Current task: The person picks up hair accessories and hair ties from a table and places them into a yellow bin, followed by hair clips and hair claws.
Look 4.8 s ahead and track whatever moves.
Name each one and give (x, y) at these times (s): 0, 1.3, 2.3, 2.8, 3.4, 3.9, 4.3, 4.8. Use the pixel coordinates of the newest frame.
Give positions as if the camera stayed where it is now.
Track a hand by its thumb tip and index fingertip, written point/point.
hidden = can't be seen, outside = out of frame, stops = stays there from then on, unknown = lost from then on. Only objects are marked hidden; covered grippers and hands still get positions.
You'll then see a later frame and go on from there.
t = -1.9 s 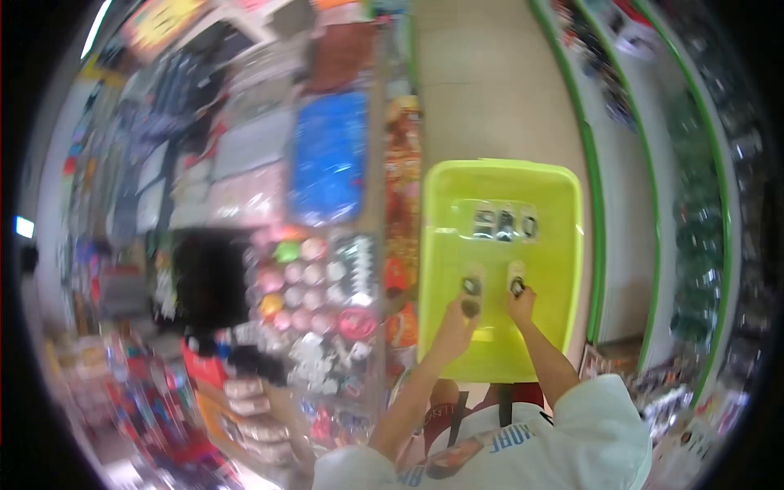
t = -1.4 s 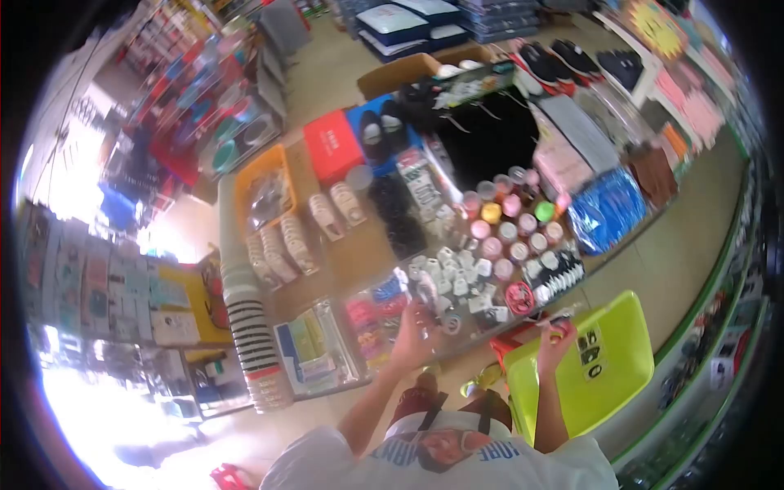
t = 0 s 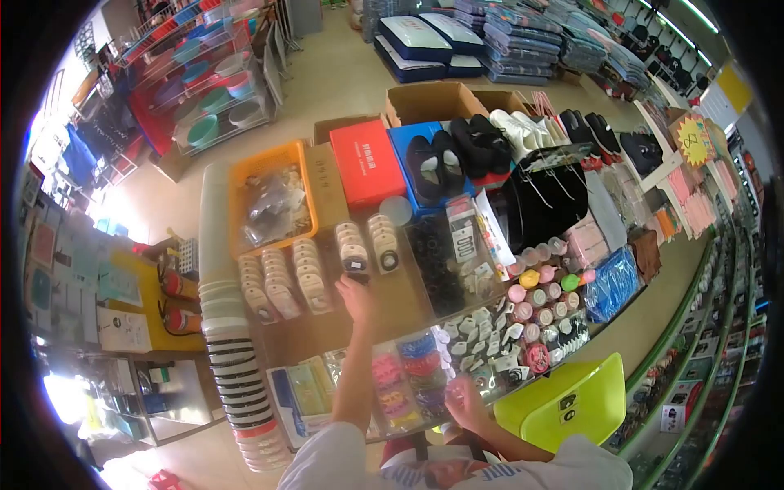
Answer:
card of black hair ties with white tag: (564, 389) (564, 389) (564, 394) (550, 406) (385, 261) stops
card of dark gray hair ties: (566, 401) (566, 401) (566, 402) (567, 420) (543, 408) (503, 388) (381, 290) (357, 280)
left hand: (371, 282)/(346, 273) (564, 408)/(568, 395) (566, 402)/(564, 391) (547, 429)/(554, 404) (402, 278)/(377, 279) (398, 275)/(371, 275) (356, 327)/(341, 319) (337, 374)/(329, 365)
right hand: (447, 397)/(453, 385) (559, 410)/(560, 416) (560, 402)/(560, 410) (559, 424)/(555, 427) (529, 420)/(533, 420) (489, 406)/(500, 403) (371, 313)/(390, 300) (350, 297)/(373, 286)

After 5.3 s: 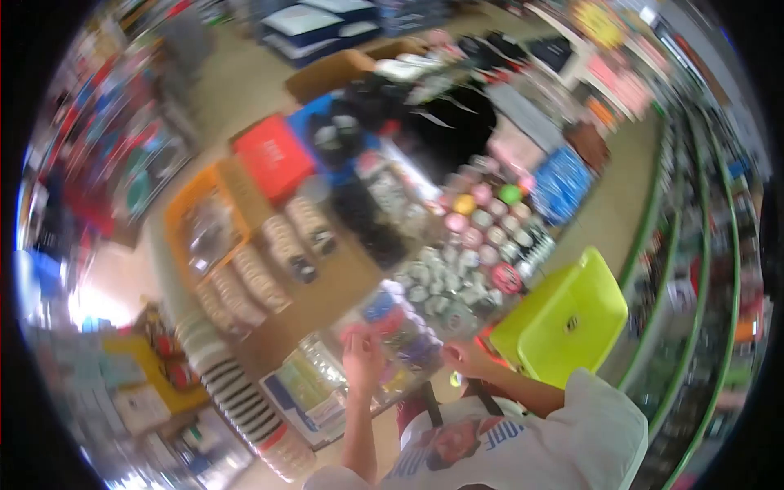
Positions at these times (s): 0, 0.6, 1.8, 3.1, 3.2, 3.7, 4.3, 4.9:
card with thin black hair tie loop: (572, 323) (572, 323) (567, 321) (327, 250) stops
left hand: (374, 339)/(371, 335) (542, 333)/(545, 323) (531, 347)/(530, 339) (383, 403)/(386, 396) (396, 390)/(399, 384) (467, 372)/(468, 364) (496, 375)/(493, 369) (486, 374)/(479, 368)
right hand: (442, 355)/(445, 353) (569, 336)/(569, 338) (563, 328)/(570, 322) (371, 317)/(372, 303) (413, 352)/(412, 339) (524, 362)/(531, 353) (534, 376)/(538, 363) (556, 357)/(560, 351)

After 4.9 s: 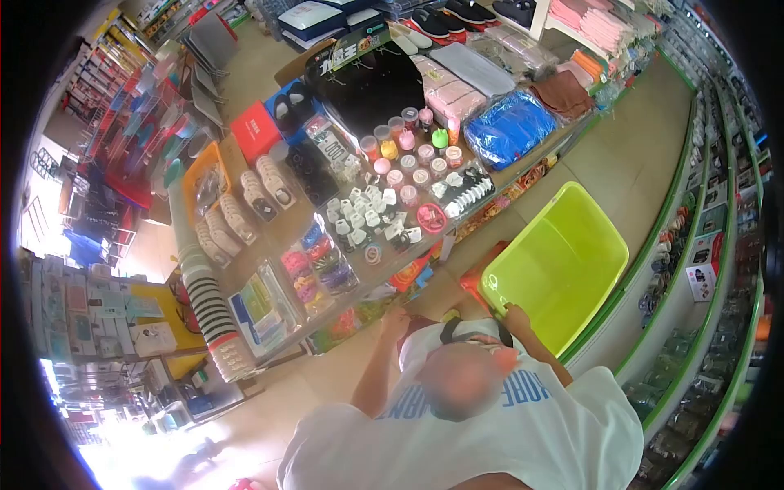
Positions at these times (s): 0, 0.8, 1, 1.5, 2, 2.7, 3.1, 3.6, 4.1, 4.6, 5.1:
black flower hair claw: hidden hidden hidden hidden hidden hidden hidden hidden hidden (308, 171) (363, 177)
left hand: (408, 316)/(404, 310) (398, 316)/(388, 316) (398, 318)/(389, 317) (397, 315)/(389, 318) (390, 315)/(386, 318) (375, 333)/(370, 343) (358, 334)/(360, 346) (372, 351)/(376, 355) (397, 359)/(401, 361) (346, 333)/(350, 333) (285, 220)/(293, 213)
right hand: (496, 315)/(505, 310) (494, 325)/(504, 312) (495, 326)/(504, 313) (493, 324)/(502, 312) (493, 323)/(501, 313) (494, 270)/(498, 277) (414, 234)/(421, 239) (330, 184)/(335, 189) (302, 174)/(306, 166) (303, 173)/(304, 172) (359, 170)/(359, 174)

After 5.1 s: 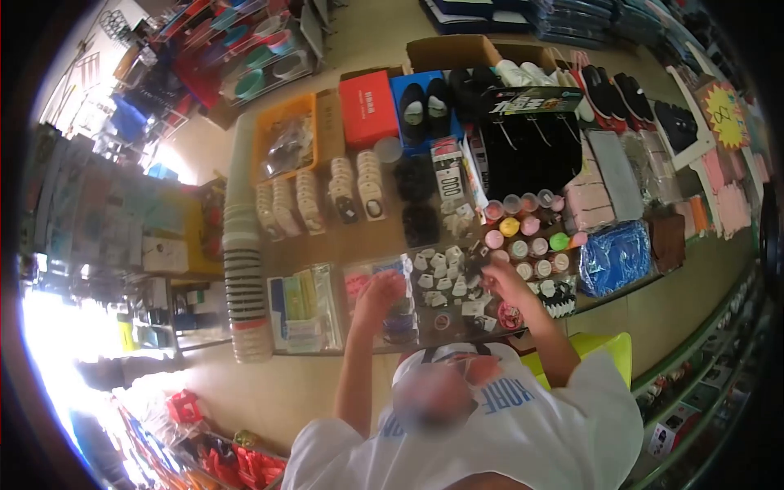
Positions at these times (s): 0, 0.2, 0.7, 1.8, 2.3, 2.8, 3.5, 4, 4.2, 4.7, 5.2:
black flower hair claw: (486, 276) (521, 318) (527, 374) (516, 409) (538, 406) (542, 413) (518, 390) stops
dark flower hair claw: hidden hidden hidden (411, 186) (415, 173) (537, 360) (516, 381) stops
left hand: (383, 278)/(393, 270) (399, 240)/(409, 237) (418, 194)/(415, 184) (414, 208)/(412, 195) (410, 189)/(412, 184) (545, 373)/(544, 371) (517, 399)/(520, 387) (537, 376)/(536, 367) (480, 364)/(476, 356) (395, 324)/(396, 319) (375, 325)/(375, 322)
right hand: (487, 267)/(483, 266) (529, 322)/(525, 319) (532, 378)/(531, 377) (520, 414)/(517, 414) (541, 415)/(536, 417) (547, 419)/(542, 422) (524, 400)/(519, 399) (527, 411)/(523, 411) (537, 396)/(534, 396) (478, 320)/(474, 316) (410, 196)/(417, 180)

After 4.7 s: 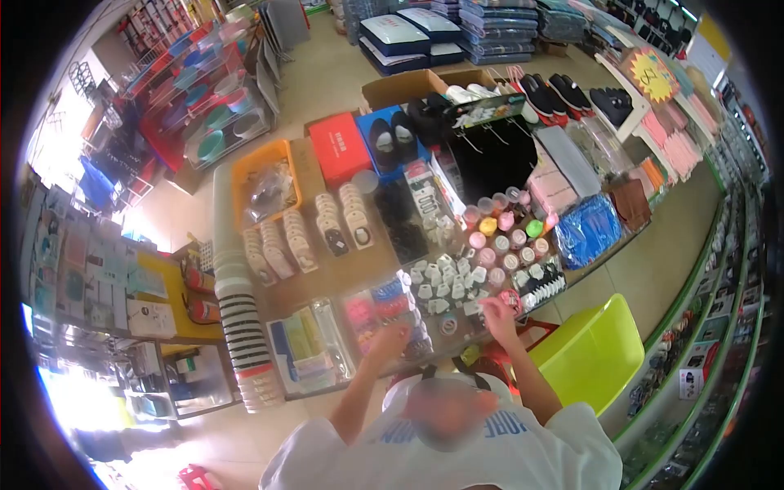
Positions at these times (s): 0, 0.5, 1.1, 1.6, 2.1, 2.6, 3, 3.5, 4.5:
black hair claw: hidden hidden hidden (395, 190) (416, 201) (439, 258) (460, 244) (477, 259) (583, 402)
black hair claw: hidden hidden hidden hidden hidden (390, 201) (390, 197) (378, 230) (556, 379)
left hand: (408, 333)/(407, 329) (390, 337)/(389, 334) (404, 305)/(402, 302) (415, 265)/(416, 261) (388, 210)/(386, 205) (391, 202)/(388, 196) (389, 179)/(388, 182) (376, 227)/(376, 232) (576, 379)/(570, 392)
right hand: (486, 305)/(481, 304) (396, 215)/(398, 201) (398, 201)/(394, 197) (399, 199)/(402, 189) (420, 194)/(423, 197) (455, 249)/(457, 254) (475, 241)/(469, 241) (493, 263)/(498, 276) (586, 402)/(576, 405)

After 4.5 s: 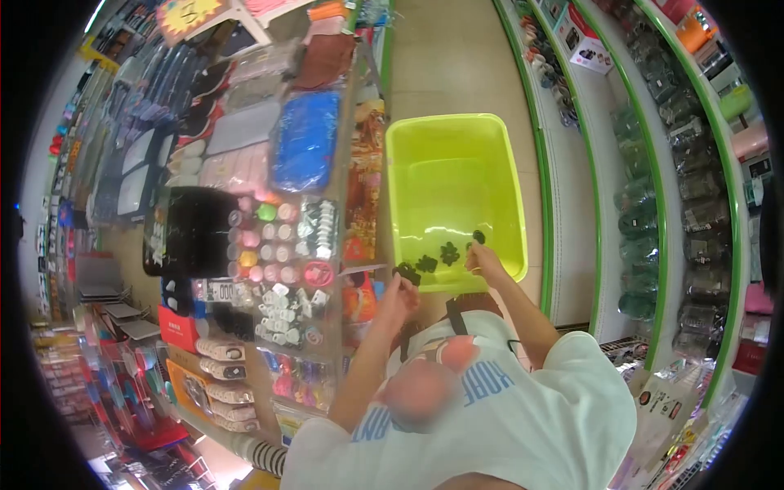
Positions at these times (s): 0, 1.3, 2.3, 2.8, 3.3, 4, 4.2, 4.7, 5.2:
black hair claw: (408, 274) (473, 257) (473, 257) hidden hidden hidden hidden hidden hidden
left hand: (395, 275)/(407, 289) (464, 259)/(460, 259) (431, 327)/(423, 322) (368, 383)/(366, 382) (335, 410)/(330, 407) (302, 405)/(302, 404) (312, 411)/(313, 410) (308, 411)/(309, 408) (288, 392)/(286, 389)
right hand: (473, 243)/(468, 256) (481, 251)/(487, 253) (475, 265)/(483, 266) (427, 287)/(430, 283) (353, 348)/(356, 344) (222, 333)/(225, 334) (220, 329)/(224, 326) (218, 329)/(221, 326) (217, 325)/(228, 324)

